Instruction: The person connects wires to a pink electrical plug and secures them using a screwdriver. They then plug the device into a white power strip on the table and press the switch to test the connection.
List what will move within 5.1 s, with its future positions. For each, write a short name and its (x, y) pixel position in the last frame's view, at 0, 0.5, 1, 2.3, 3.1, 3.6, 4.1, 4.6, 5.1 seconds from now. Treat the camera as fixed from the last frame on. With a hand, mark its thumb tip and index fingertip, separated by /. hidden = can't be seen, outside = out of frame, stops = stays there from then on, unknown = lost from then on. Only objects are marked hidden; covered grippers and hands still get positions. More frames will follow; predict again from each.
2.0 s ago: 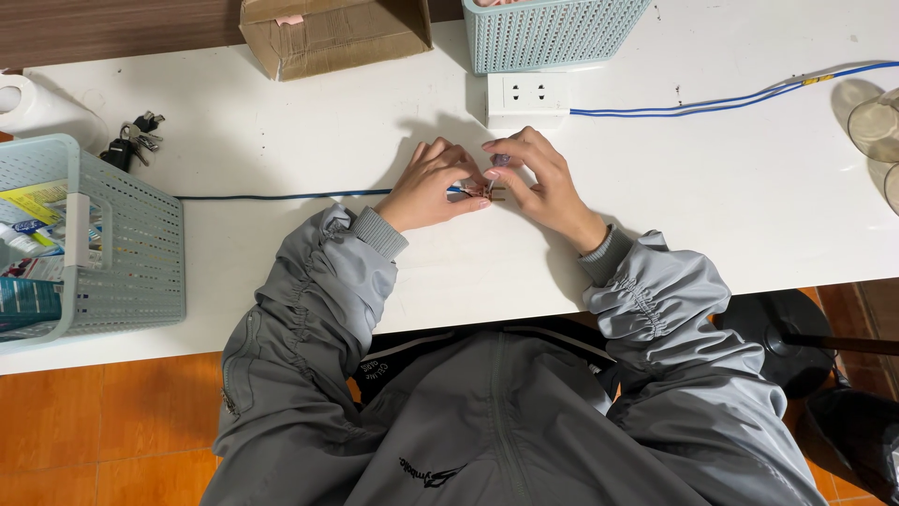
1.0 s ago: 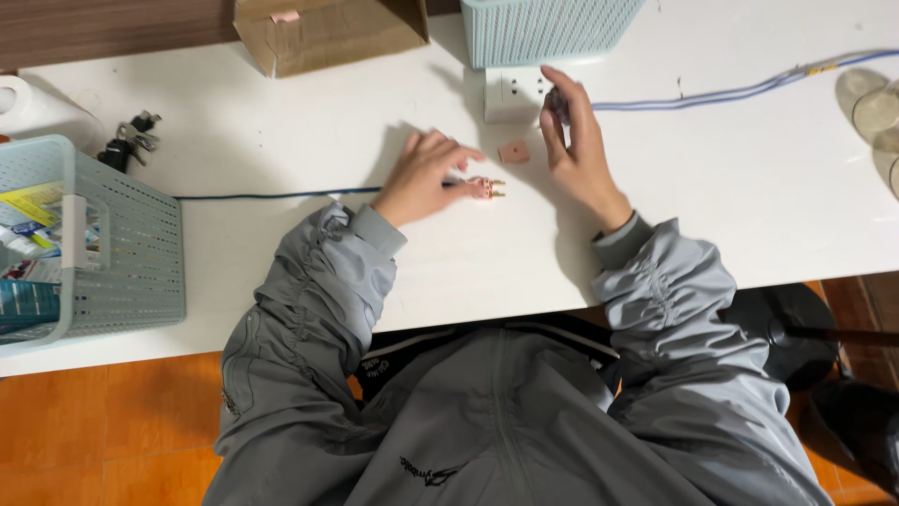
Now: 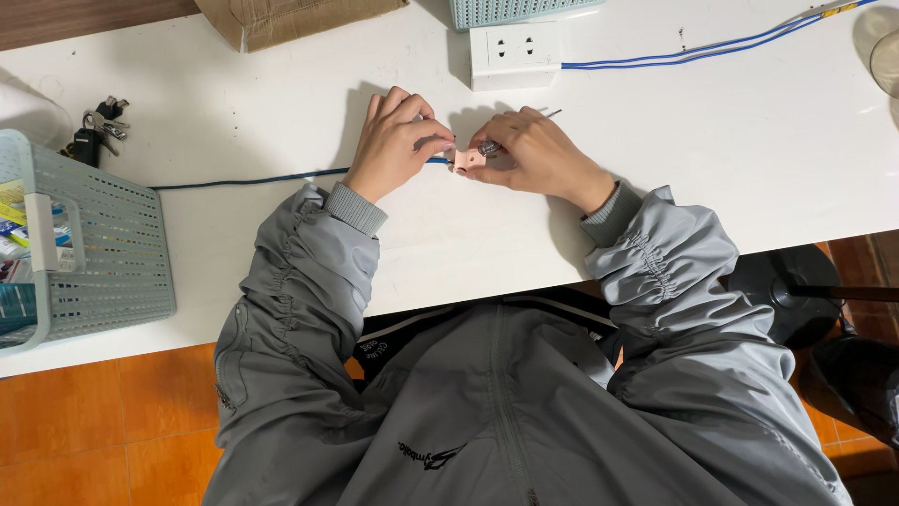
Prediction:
pink two-pin plug with blue cord: (465, 163) (465, 162) (469, 153) (416, 69) (412, 63) (420, 71) (443, 101) stops
small clear-handled screwdriver: (499, 143) (495, 145) (491, 148) (465, 119) (479, 109) (483, 106) (487, 113) stops
left hand: (453, 142)/(449, 141) (456, 147)/(448, 139) (467, 154)/(462, 131) (417, 88)/(409, 66) (413, 81)/(408, 63) (420, 88)/(417, 74) (448, 112)/(454, 101) (448, 112)/(456, 99) (442, 106)/(453, 101)
right hand: (468, 176)/(476, 151) (473, 177)/(482, 149) (466, 166)/(477, 141) (445, 131)/(447, 116) (449, 122)/(458, 107) (463, 114)/(464, 109) stops

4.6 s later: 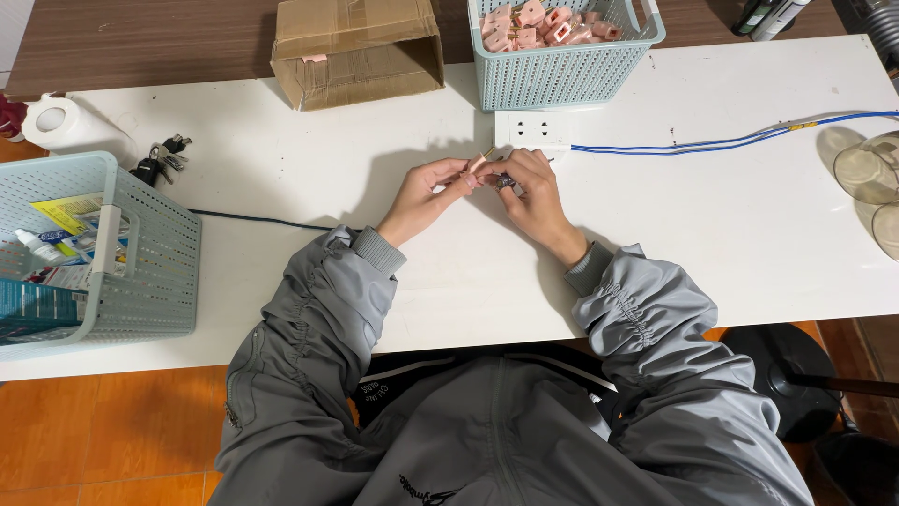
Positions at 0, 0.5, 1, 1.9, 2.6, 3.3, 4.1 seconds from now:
pink two-pin plug with blue cord: (475, 167) (477, 168) (479, 171) (445, 136) (452, 137) (461, 141) (460, 141)
small clear-handled screwdriver: (508, 180) (510, 181) (521, 164) (507, 157) stops
left hand: (478, 176)/(484, 167) (474, 171)/(482, 168) (475, 178)/(481, 172) (435, 140)/(444, 138) (449, 147)/(450, 141) (459, 158)/(451, 147) (460, 159)/(448, 149)
right hand: (485, 177)/(483, 174) (490, 176)/(486, 174) (480, 177)/(497, 155) (500, 163)/(503, 148) (501, 165)/(500, 156) (501, 159)/(504, 157) (498, 168)/(506, 158)

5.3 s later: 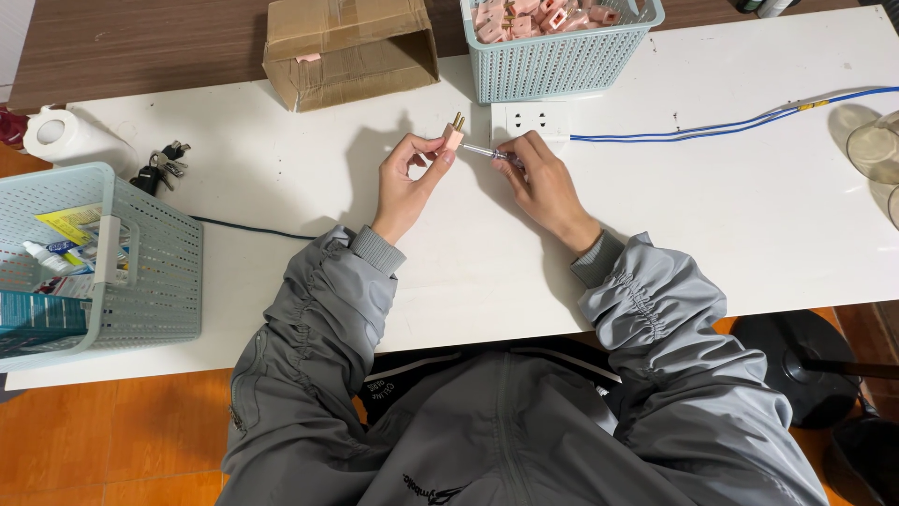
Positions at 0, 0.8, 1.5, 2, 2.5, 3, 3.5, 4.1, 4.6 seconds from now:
pink two-pin plug with blue cord: (452, 136) (453, 138) (453, 137) (452, 137) (448, 135) (446, 135) (488, 182) (470, 175) (459, 185)
small clear-handled screwdriver: (493, 153) (494, 155) (496, 155) (496, 156) (492, 160) (483, 161) (494, 166) (506, 171) hidden
white power strip: (530, 121) (530, 121) (530, 121) (530, 121) (530, 121) (530, 121) (530, 121) (533, 132) (482, 202)
left hand: (452, 154)/(442, 146) (454, 156)/(443, 146) (453, 155)/(442, 147) (452, 154)/(442, 145) (448, 151)/(439, 143) (441, 151)/(437, 143) (473, 189)/(478, 188) (452, 182)/(466, 171) (439, 180)/(458, 194)
right hand: (495, 159)/(501, 152) (494, 156)/(500, 153) (497, 164)/(505, 152) (497, 165)/(502, 153) (494, 167)/(495, 164) (490, 166)/(493, 160) (498, 170)/(498, 155) (515, 159)/(542, 103) (468, 230)/(478, 173)

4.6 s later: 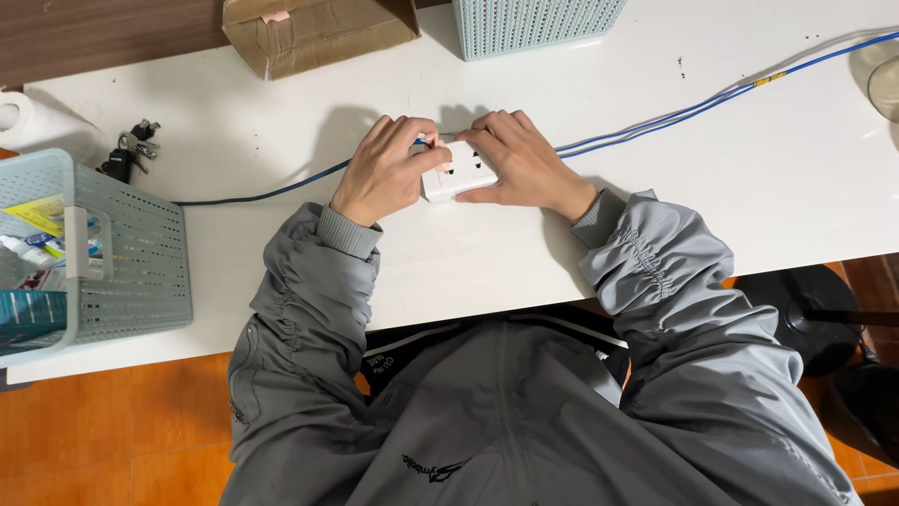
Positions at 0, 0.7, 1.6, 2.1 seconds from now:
left hand: (418, 147)/(439, 161) (457, 172)/(450, 139) outside/(583, 460) outside/(449, 503)
right hand: (454, 199)/(462, 137) (452, 205)/(453, 152) (462, 190)/(446, 126) (464, 200)/(452, 135)

